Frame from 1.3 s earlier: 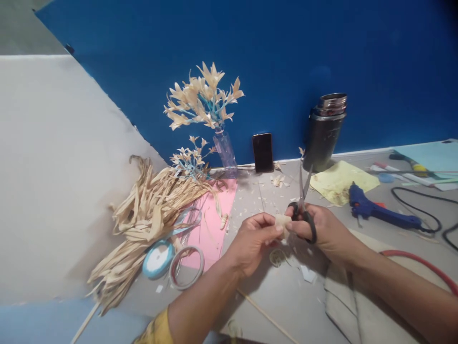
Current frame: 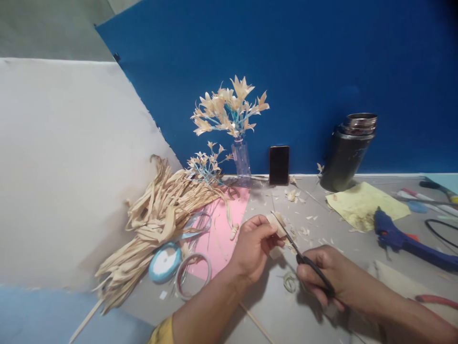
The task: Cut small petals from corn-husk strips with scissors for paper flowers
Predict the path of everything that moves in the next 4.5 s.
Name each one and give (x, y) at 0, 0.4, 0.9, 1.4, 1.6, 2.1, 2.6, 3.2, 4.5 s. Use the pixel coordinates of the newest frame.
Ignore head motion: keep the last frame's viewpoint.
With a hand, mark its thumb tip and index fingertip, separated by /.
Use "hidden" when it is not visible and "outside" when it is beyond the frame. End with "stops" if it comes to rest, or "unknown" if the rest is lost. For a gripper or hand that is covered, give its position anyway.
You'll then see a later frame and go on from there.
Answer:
black-handled scissors: (298, 253) (322, 226) (335, 219) (324, 228) (342, 215) (330, 218) (301, 251) (301, 250) (308, 259)
small corn-husk piece: (277, 225) (291, 235) (302, 242) (308, 251) (301, 240) (301, 241) (282, 224) (283, 224) (279, 235)
left hand: (280, 229)/(271, 232) (296, 239)/(284, 242) (303, 246)/(292, 246) (314, 256)/(302, 259) (302, 245)/(293, 247) (305, 248)/(294, 248) (286, 232)/(280, 233) (288, 234)/(281, 235) (278, 237)/(274, 239)
right hand: (290, 271)/(318, 293) (297, 248)/(302, 239) (307, 237)/(310, 232) (307, 253)/(309, 249) (319, 233)/(318, 232) (308, 234)/(309, 235) (291, 259)/(306, 289) (290, 260)/(310, 286) (305, 280)/(328, 296)

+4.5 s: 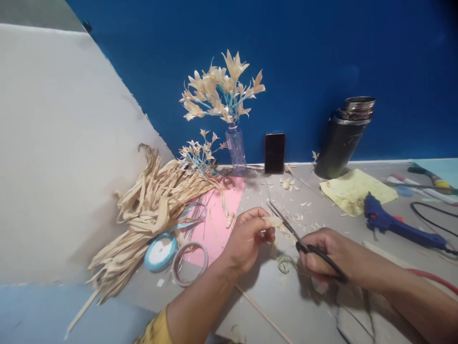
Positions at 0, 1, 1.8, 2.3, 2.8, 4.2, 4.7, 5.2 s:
left hand: (273, 224)/(268, 226) (270, 218)/(266, 222) (271, 215)/(263, 221) (272, 217)/(263, 222) (273, 218)/(265, 213) (279, 222)/(271, 226) stops
right hand: (298, 263)/(319, 275) (295, 268)/(318, 274) (289, 259)/(311, 274) (288, 254)/(310, 272) (287, 257)/(308, 272) (286, 250)/(298, 269) (282, 258)/(304, 273) (283, 258)/(309, 276)

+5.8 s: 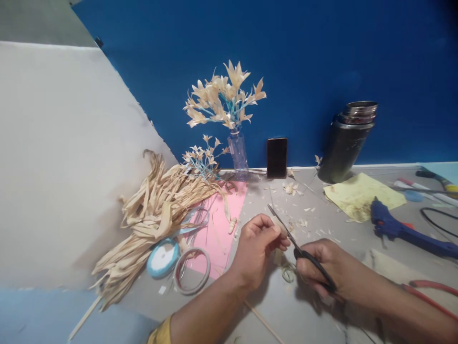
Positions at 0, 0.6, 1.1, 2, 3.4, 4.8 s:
black-handled scissors: (298, 248) (298, 245) (302, 240) (305, 259) (303, 256) (331, 213)
small corn-husk piece: (279, 227) (281, 231) (280, 231) (274, 233) (270, 228) (301, 240)
left hand: (284, 228)/(275, 234) (282, 232)/(275, 232) (281, 230)/(275, 231) (278, 230)/(265, 218) (274, 226)/(263, 215) (298, 243)/(290, 244)
right hand: (287, 266)/(320, 292) (291, 259)/(310, 286) (295, 252)/(311, 277) (303, 283)/(327, 300) (297, 279)/(328, 293) (306, 225)/(309, 225)

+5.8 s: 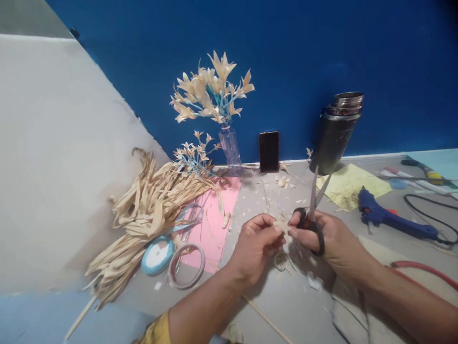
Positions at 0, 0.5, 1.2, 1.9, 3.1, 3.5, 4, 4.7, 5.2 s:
black-handled scissors: (311, 213) (294, 245) (309, 206) (303, 220) (292, 224) (294, 221) (297, 222) (320, 193) (331, 183)
small corn-husk piece: (282, 227) (270, 229) (278, 224) (291, 252) (278, 201) (280, 204) (287, 205) (281, 182) hidden
left hand: (285, 228)/(279, 232) (274, 231)/(269, 232) (276, 223)/(271, 224) (298, 252)/(291, 253) (281, 201)/(274, 207) (282, 201)/(274, 206) (292, 204)/(282, 209) (282, 184)/(278, 187) (269, 182)/(272, 181)
right hand: (287, 229)/(291, 225) (297, 269)/(310, 279) (289, 224)/(291, 216) (296, 251)/(295, 244) (278, 238)/(296, 249) (281, 231)/(299, 249) (289, 233)/(298, 252) (307, 196)/(310, 223) (319, 186)/(316, 206)

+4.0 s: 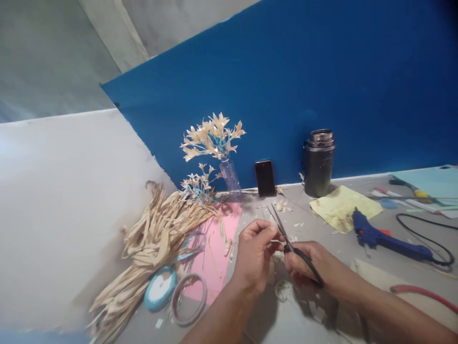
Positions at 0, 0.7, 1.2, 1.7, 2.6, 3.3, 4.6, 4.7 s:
black-handled scissors: (289, 246) (306, 217) (316, 207) (303, 222) (297, 233) (297, 229) (305, 221) (296, 227)
small corn-husk piece: (276, 229) (275, 208) hidden hidden hidden hidden hidden hidden
small corn-husk piece: hidden hidden hidden hidden (293, 247) (283, 250) (285, 244) (272, 228)
left hand: (280, 228)/(273, 233) (275, 209)/(272, 212) (267, 207)/(269, 206) (265, 262)/(263, 261) (266, 265)/(272, 270) (272, 260)/(282, 262) (282, 246)/(278, 249) (273, 236)/(268, 237)
right hand: (280, 256)/(293, 276) (294, 220)/(301, 246) (306, 211)/(308, 229) (291, 229)/(305, 246) (287, 248)/(302, 254) (286, 247)/(285, 248) (288, 236)/(294, 244) (288, 234)/(287, 252)

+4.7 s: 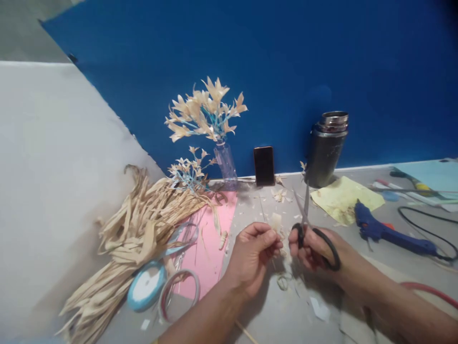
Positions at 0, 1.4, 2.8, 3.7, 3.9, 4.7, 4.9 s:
black-handled scissors: (304, 223) (288, 252) (292, 243) (293, 252) (292, 258) (293, 263) (293, 263)
small corn-husk piece: (276, 224) (269, 228) (274, 231) (273, 240) (268, 239) stops
left hand: (279, 233)/(271, 233) (276, 236)/(268, 239) (274, 242)/(267, 240) (267, 241)/(261, 244) (262, 241)/(257, 242) stops
right hand: (296, 231)/(292, 249) (278, 271)/(303, 289) (286, 247)/(297, 281) (293, 267)/(293, 287) (291, 280)/(302, 300) (289, 290)/(312, 305) (289, 290)/(313, 303)

